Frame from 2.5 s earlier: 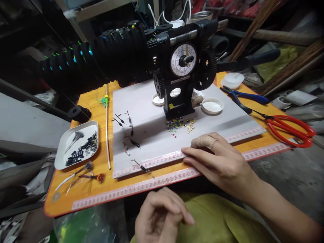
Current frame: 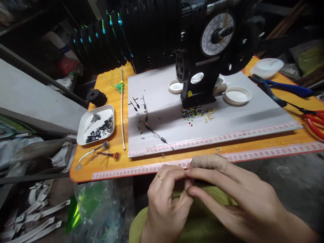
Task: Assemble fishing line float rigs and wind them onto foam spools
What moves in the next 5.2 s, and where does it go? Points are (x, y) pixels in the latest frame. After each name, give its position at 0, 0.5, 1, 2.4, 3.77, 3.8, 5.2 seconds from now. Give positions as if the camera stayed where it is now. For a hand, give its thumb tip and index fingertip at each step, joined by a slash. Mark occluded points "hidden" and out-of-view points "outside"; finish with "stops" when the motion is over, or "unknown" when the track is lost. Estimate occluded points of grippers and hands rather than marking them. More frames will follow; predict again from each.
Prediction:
fishing line rig with black sinker: (164, 140) (161, 147) (160, 157) (168, 153) (182, 139) (182, 140) (169, 153)
left hand: (189, 181)/(193, 181) (193, 183)/(198, 184) (184, 177)/(193, 175) (186, 181)/(213, 185) (206, 161)/(230, 150) (205, 158)/(229, 149) (179, 155)/(188, 157)

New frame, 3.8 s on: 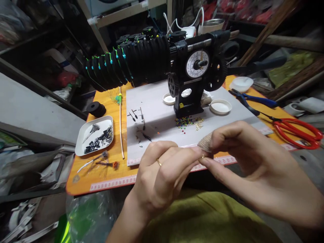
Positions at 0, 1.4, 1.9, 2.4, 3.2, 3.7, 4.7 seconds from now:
fishing line rig with black sinker: (175, 146) (165, 158) (166, 155) (169, 151) (158, 146) (158, 149) (149, 142)
left hand: (195, 161)/(206, 151) (173, 159)/(180, 160) (174, 156)/(179, 157) (179, 152)/(183, 154) (171, 141)/(173, 145) (170, 143)/(172, 148) (168, 142)/(165, 143)
right hand: (203, 161)/(211, 152) (195, 154)/(192, 149) (201, 155)/(204, 143) (197, 159)/(186, 156) (185, 145)/(182, 139) (176, 149)/(175, 158) (176, 141)/(165, 146)

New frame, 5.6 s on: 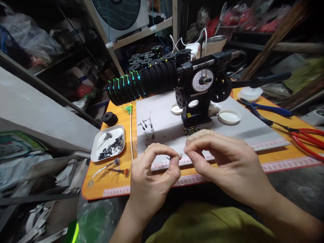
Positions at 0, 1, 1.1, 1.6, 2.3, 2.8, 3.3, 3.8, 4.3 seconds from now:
fishing line rig with black sinker: (169, 159) (166, 161) (166, 162) (167, 161) (156, 166) (149, 163) (145, 160) (147, 161) (147, 162)
left hand: (174, 158)/(177, 160) (174, 157)/(180, 157) (173, 158)/(179, 157) (178, 159)/(182, 159) (166, 167)/(167, 169) (145, 173)/(148, 169) (143, 170)/(147, 164) (140, 170)/(142, 172) (141, 169)/(143, 171)
right hand: (188, 153)/(189, 158) (187, 155)/(180, 161) (186, 155)/(180, 159) (182, 157)/(180, 164) (179, 163)/(166, 166) (158, 169)/(155, 170) (154, 165)/(152, 168) (157, 168)/(154, 169) (158, 167)/(157, 166)

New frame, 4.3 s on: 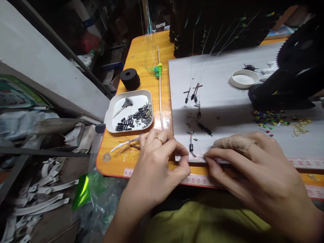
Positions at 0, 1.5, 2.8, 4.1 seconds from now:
fishing line rig with black sinker: (191, 147) (197, 148) (243, 174) (247, 178)
left hand: (180, 155)/(184, 159) (176, 154)/(181, 158) (226, 216)/(250, 231) (285, 218)/(288, 211)
right hand: (210, 158)/(207, 156) (220, 158)/(216, 157) (280, 206)/(264, 202) (321, 224)/outside

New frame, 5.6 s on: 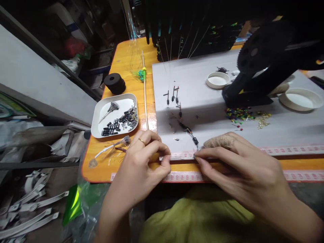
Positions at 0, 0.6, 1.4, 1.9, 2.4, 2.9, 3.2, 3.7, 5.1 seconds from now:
fishing line rig with black sinker: (195, 141) (193, 141) (193, 141) (196, 162) (231, 193) (270, 181) (255, 174) (239, 178) (228, 195)
left hand: (163, 154)/(169, 157) (163, 154)/(167, 157) (162, 153)/(167, 157) (181, 191)/(196, 202) (277, 220)/(282, 211) (319, 201)/(300, 194) (300, 188)/(267, 178) (256, 183)/(288, 192) (244, 208)/(294, 240)
right hand: (201, 156)/(196, 158) (202, 160)/(196, 157) (201, 160)/(196, 157) (220, 174)/(218, 174) (276, 230)/(263, 222) (306, 235)/outside outside outside/(293, 222) unknown

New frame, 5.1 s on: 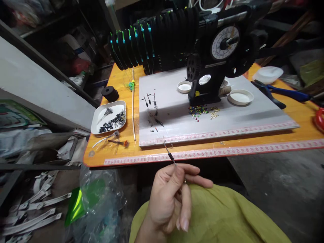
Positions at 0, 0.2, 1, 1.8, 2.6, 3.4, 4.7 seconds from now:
fishing line rig with black sinker: (171, 157) (171, 158) (152, 183) (141, 185) (143, 183) (138, 182) (152, 197)
left hand: (179, 163)/(198, 173) (185, 173)/(199, 177) (170, 194)/(181, 215) (160, 202)/(173, 230) (159, 202)/(175, 225) (154, 193)/(166, 215) (151, 175)/(168, 194)

